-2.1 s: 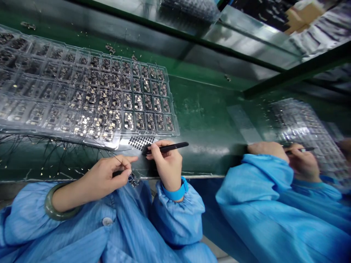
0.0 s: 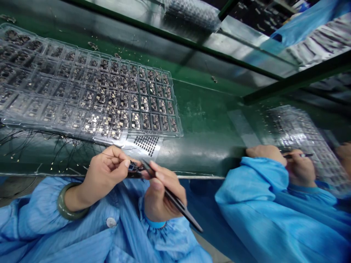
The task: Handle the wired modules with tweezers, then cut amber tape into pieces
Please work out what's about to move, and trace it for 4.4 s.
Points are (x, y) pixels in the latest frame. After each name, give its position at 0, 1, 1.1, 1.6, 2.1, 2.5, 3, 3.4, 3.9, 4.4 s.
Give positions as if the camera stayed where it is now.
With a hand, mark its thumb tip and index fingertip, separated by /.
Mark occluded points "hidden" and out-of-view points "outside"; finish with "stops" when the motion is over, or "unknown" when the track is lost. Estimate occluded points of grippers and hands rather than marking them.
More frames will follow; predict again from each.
black tweezers: (171, 196) (158, 172) (157, 174) (155, 181) (148, 223) (145, 222) (126, 224) (124, 220) (122, 215) (122, 213)
small black wired module: (135, 170) (131, 164) (131, 165) (131, 169) (126, 179) (120, 187) (108, 181) (107, 178) (110, 173) (115, 171)
right hand: (158, 179)/(158, 174) (142, 159)/(138, 163) (140, 161)/(136, 165) (140, 166)/(136, 169) (133, 189)/(127, 186) (126, 201)/(120, 189) (116, 189)/(111, 188) (115, 186)/(109, 188) (118, 185)/(110, 184) (121, 183)/(111, 183)

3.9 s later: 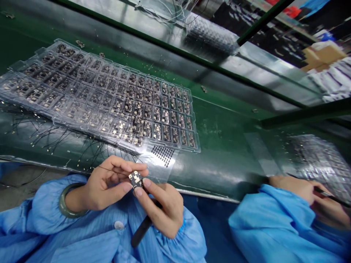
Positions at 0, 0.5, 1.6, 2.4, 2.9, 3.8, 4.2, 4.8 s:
black tweezers: (146, 223) (143, 221) (145, 214) (157, 215) (150, 214) (130, 160) (124, 142) (206, 149)
small black wired module: (135, 180) (138, 178) (142, 175) (146, 173) (143, 173) (130, 125) (126, 126) hidden
left hand: (131, 185)/(132, 172) (134, 178)/(132, 174) (143, 173)/(137, 173) (144, 168)/(143, 170) (141, 170)/(141, 169) (119, 160)/(124, 161) (116, 158)/(121, 162) (123, 159)/(127, 154)
right hand: (141, 193)/(134, 190) (140, 190)/(132, 189) (145, 188)/(140, 183) (146, 185)/(147, 181) (142, 186)/(139, 180) (137, 126)/(128, 119) (122, 139)/(122, 127) (193, 140)/(191, 135)

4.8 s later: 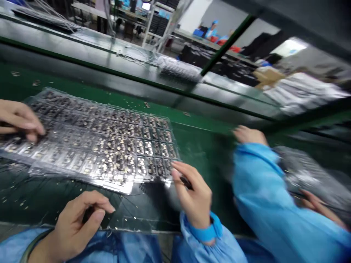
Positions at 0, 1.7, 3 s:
black tweezers: (185, 182) hidden (169, 172)
clear tray filled with modules: (71, 139) (71, 139) (87, 145)
left hand: (102, 206)/(106, 201) outside (35, 154)/(38, 146)

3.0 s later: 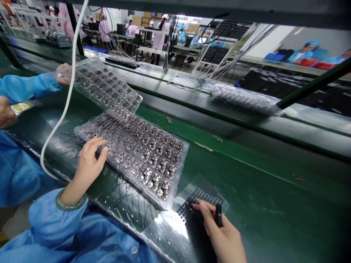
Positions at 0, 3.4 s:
clear tray filled with modules: (134, 153) (142, 154)
left hand: (106, 149)/(107, 143) (117, 101)/(127, 91)

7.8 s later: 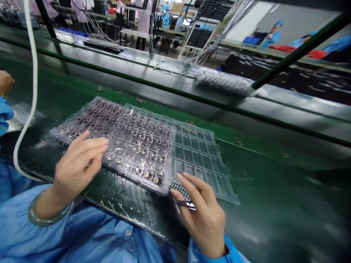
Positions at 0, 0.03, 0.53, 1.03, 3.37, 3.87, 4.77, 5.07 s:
black tweezers: (185, 204) (184, 209) (190, 217) (193, 217) (263, 232) (198, 241) (235, 235) (216, 227)
small black wired module: hidden hidden (176, 192) (173, 194) hidden (166, 228) (166, 231) (179, 255)
left hand: (100, 154)/(110, 148) (106, 158)/(117, 153) (157, 207)/(172, 199) (163, 192)/(167, 190) unknown
right hand: (174, 189)/(174, 176) (174, 191)/(173, 179) (173, 195)/(164, 215) (175, 194)/(158, 196) (242, 220)/(245, 221) (179, 226)/(175, 213) (234, 224)/(209, 215) (197, 210)/(197, 211)

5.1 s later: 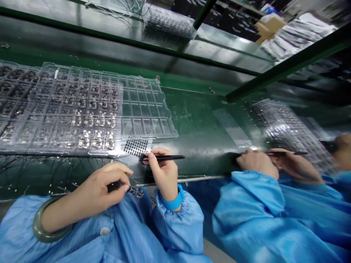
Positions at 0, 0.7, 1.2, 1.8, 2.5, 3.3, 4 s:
black tweezers: (163, 158) (162, 154) (161, 153) (161, 152) (169, 176) (163, 172) (193, 193)
small black wired module: (134, 191) (138, 191) (139, 192) (139, 191) (136, 175) (134, 172) (135, 172)
left hand: (126, 185)/(128, 192) (131, 184)/(133, 191) (132, 185)/(133, 191) (132, 185)/(133, 192) (133, 171)/(131, 175) (132, 168)/(129, 172) (128, 172)/(125, 176)
right hand: (149, 152)/(150, 153) (149, 152)/(149, 153) (148, 151)/(149, 152) (147, 149)/(148, 150) (156, 166)/(157, 165) (147, 162)/(149, 161) (175, 175)/(162, 174)

